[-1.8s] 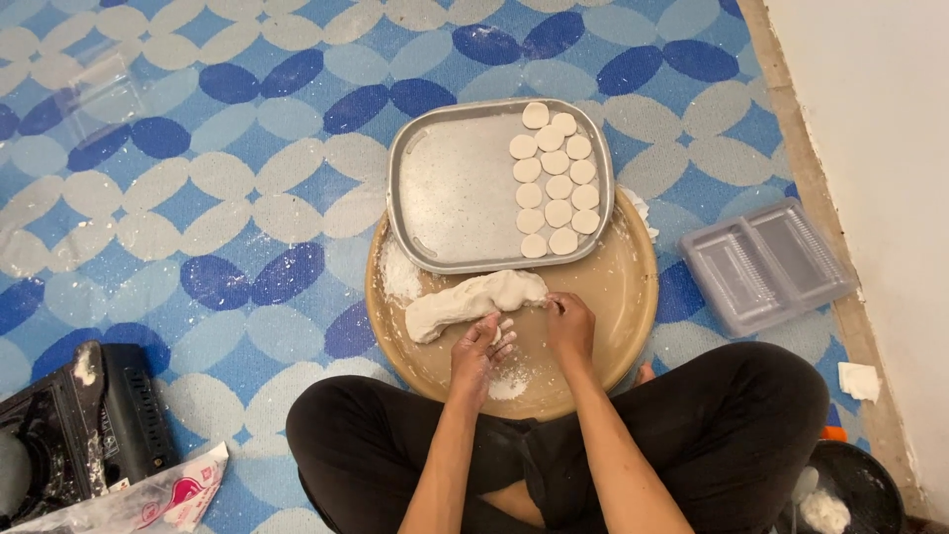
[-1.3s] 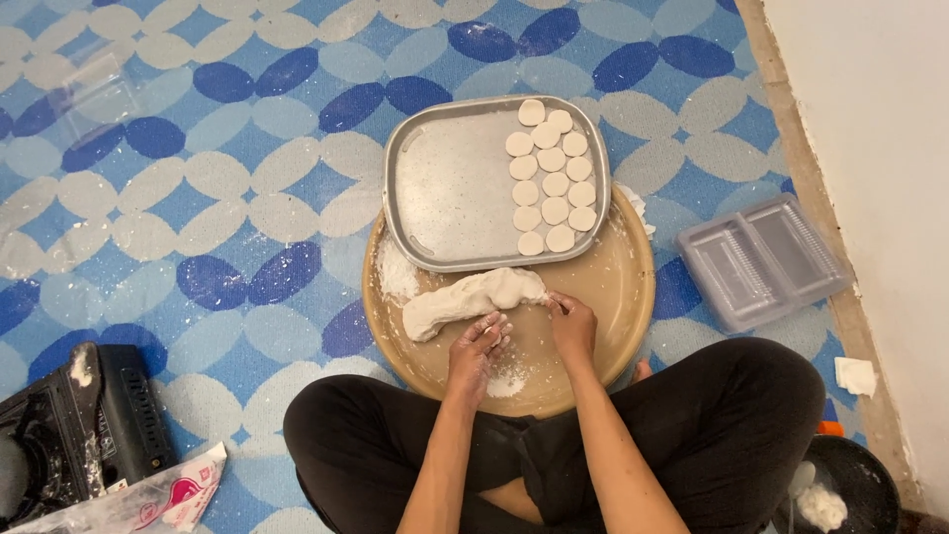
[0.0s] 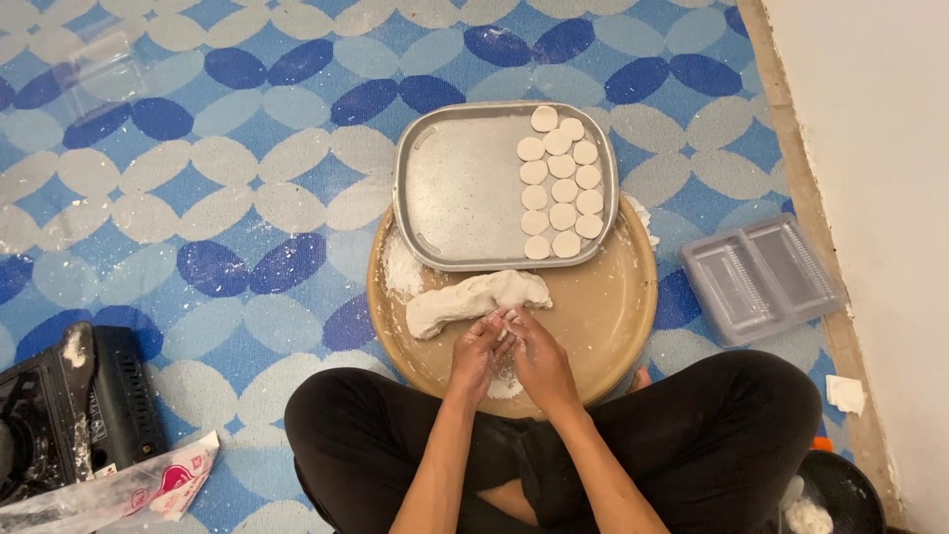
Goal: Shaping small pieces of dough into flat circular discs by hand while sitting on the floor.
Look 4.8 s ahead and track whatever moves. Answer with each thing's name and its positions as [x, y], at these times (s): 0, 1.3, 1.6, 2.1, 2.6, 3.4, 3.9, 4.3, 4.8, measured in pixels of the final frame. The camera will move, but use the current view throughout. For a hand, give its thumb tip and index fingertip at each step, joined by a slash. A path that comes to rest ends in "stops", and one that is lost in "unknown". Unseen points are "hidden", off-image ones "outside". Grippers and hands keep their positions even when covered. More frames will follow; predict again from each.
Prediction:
small piece of white dough: [509, 319] [545, 330] [538, 321] [541, 320] [542, 320] [543, 317] [539, 317] [538, 315] [546, 313]
left hand: [496, 320]/[501, 310] [490, 319]/[504, 321] [506, 332]/[501, 331] [514, 336]/[518, 334] [518, 334]/[527, 339] [520, 336]/[523, 335] [507, 326]/[520, 334] [513, 334]/[511, 334] [519, 340]/[516, 336]
right hand: [522, 349]/[517, 309] [554, 309]/[535, 313] [547, 319]/[540, 310] [551, 318]/[544, 311] [550, 318]/[544, 311] [551, 314]/[545, 307] [548, 315]/[542, 308] [535, 318]/[539, 308] [546, 316]/[547, 309]

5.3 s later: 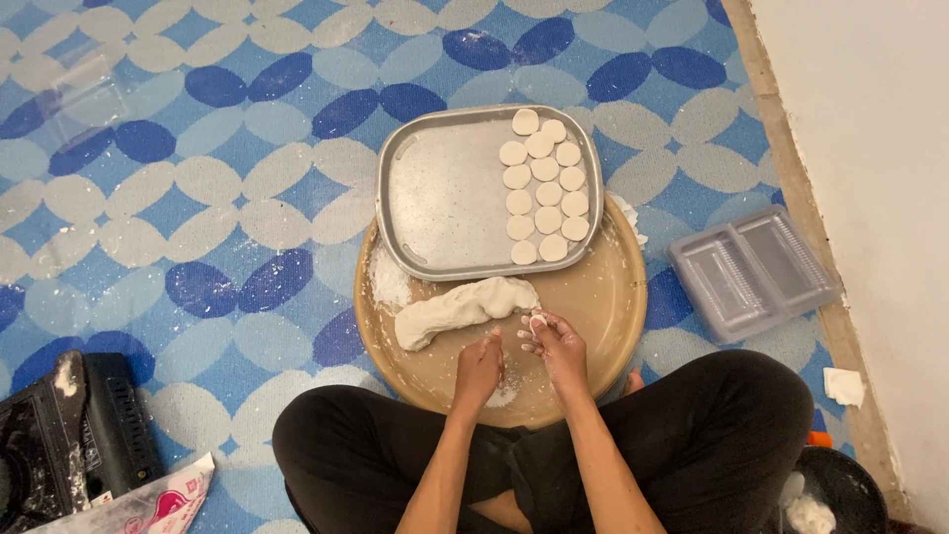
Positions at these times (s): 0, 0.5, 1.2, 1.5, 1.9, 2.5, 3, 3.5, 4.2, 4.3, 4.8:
small piece of white dough: [537, 320] [537, 320] [537, 321] [540, 321] [541, 322] [540, 324] [541, 325] [536, 326] [510, 335] [507, 338] [494, 346]
left hand: [496, 332]/[503, 371] [506, 338]/[526, 343] [506, 340]/[513, 351] [517, 350]/[513, 346] [511, 350]/[513, 341] [511, 351]/[509, 336] [521, 359]/[509, 344] [511, 349]/[515, 344] [501, 338]/[501, 323] [497, 332]/[504, 320] [485, 315]/[501, 343]
right hand: [537, 322]/[538, 314] [538, 322]/[539, 313] [538, 324]/[538, 316] [539, 323]/[540, 315] [539, 325]/[541, 316] [539, 326]/[541, 317] [540, 327]/[543, 318] [535, 330]/[538, 318] [519, 344]/[512, 328] [515, 352]/[505, 321] [530, 350]/[518, 316]

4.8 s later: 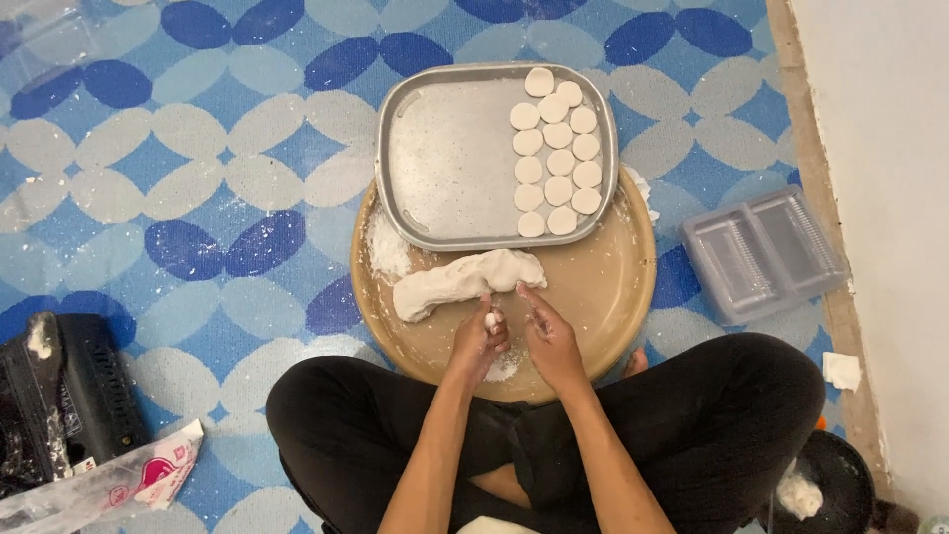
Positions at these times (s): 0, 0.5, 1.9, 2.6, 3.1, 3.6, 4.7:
small piece of white dough: [492, 320] [499, 324] [508, 312] [497, 312] [500, 315] [513, 337] [485, 366]
left hand: [483, 287]/[499, 317] [492, 297]/[504, 304] [511, 306]/[514, 323] [494, 298]/[514, 316] [515, 311]/[516, 301] [509, 315]/[525, 311] [427, 303]/[504, 276]
right hand: [529, 326]/[519, 290] [519, 326]/[509, 301] [527, 318]/[518, 299] [530, 314]/[521, 298] [531, 313]/[522, 298] [530, 294]/[519, 286] [444, 390]/[437, 314]

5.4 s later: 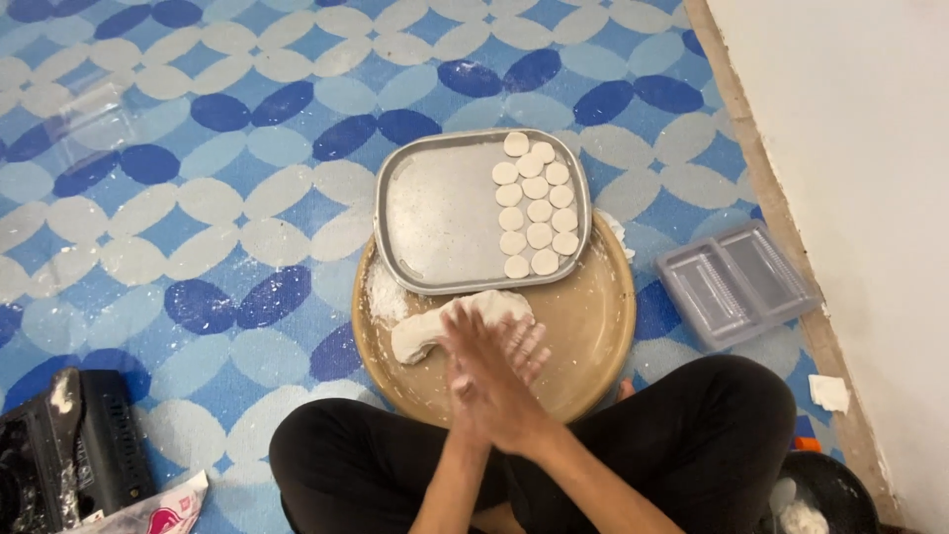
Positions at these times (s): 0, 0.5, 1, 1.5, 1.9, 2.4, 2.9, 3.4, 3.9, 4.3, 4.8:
small piece of white dough: [489, 380] [506, 363] [491, 349] [498, 347] [494, 346] [534, 321] [526, 323] [512, 338] [504, 366] [505, 368] [484, 399]
left hand: [447, 342]/[488, 305] [468, 327]/[512, 312] [482, 341]/[488, 347] [503, 346]/[502, 342] [480, 336]/[496, 343] [492, 341]/[506, 337] [496, 343]/[507, 359] [494, 346]/[492, 352] [463, 316]/[520, 310] [454, 318]/[519, 299] [451, 359]/[507, 316]
right hand: [453, 373]/[444, 311] [469, 322]/[481, 263] [507, 373]/[487, 337] [508, 360]/[501, 340] [505, 353]/[494, 341] [527, 333]/[527, 310] [519, 333]/[520, 317] [510, 347]/[504, 330] [464, 338]/[461, 294] [473, 342]/[486, 283] [428, 431]/[430, 351]

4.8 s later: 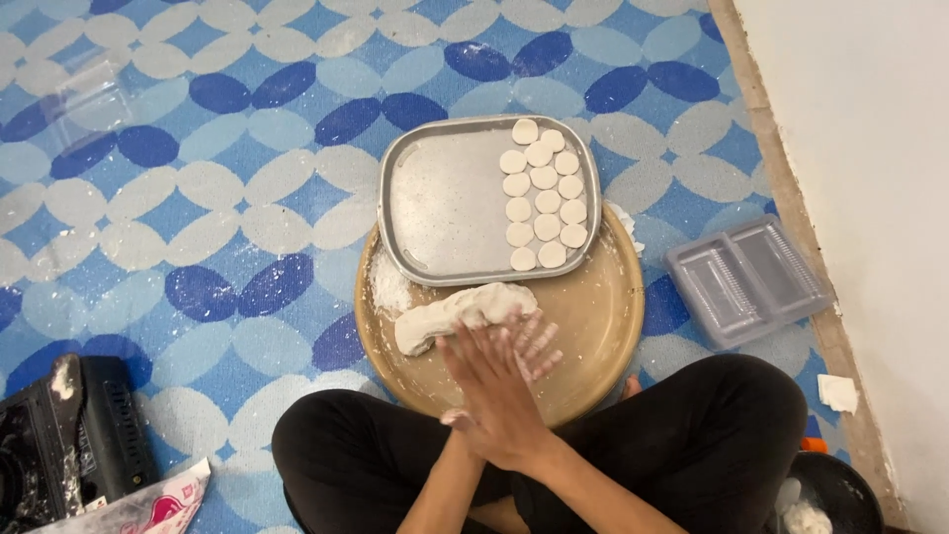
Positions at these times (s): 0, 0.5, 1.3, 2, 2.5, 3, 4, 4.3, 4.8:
small piece of white dough: [489, 389] [497, 355] [508, 344] stops
left hand: [457, 348]/[514, 306] [496, 342]/[504, 343] [520, 347]/[519, 352] [507, 344]/[501, 336] [517, 358]/[496, 327] [507, 350]/[488, 326] [513, 347]/[500, 331] [504, 344]/[493, 336] [505, 344]/[492, 328]
right hand: [433, 420]/[435, 340] [514, 353]/[507, 317] [513, 360]/[504, 339] [511, 354]/[506, 329] [517, 342]/[512, 333] [512, 349]/[518, 331] [511, 359]/[511, 335] [507, 357]/[509, 333] [508, 348]/[512, 324]

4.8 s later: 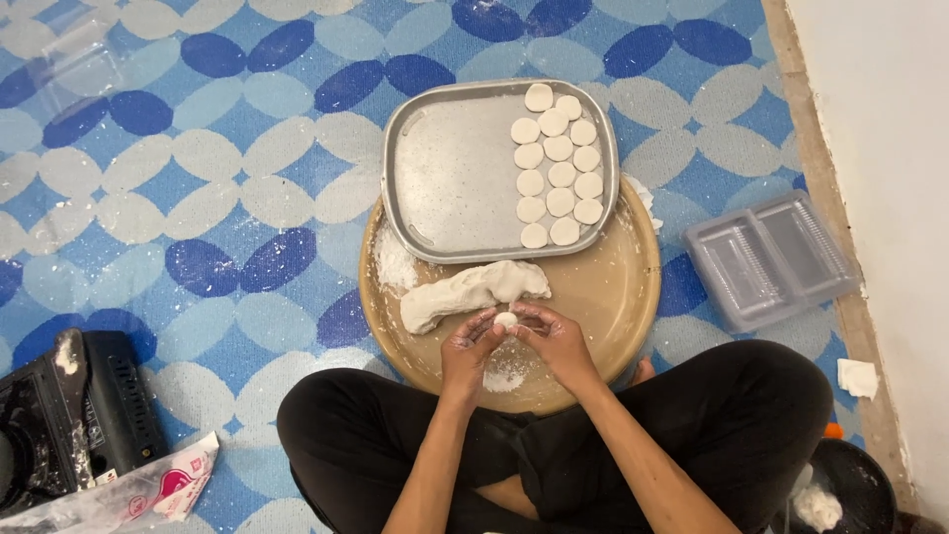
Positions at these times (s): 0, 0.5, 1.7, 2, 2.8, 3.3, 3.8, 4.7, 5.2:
left hand: [505, 328]/[492, 310] [501, 328]/[496, 319] [513, 334]/[501, 311] [503, 330]/[496, 320] [509, 329]/[500, 320] [509, 327]/[506, 324] [503, 328]/[495, 322] [505, 325]/[497, 315] [506, 329]/[499, 324]

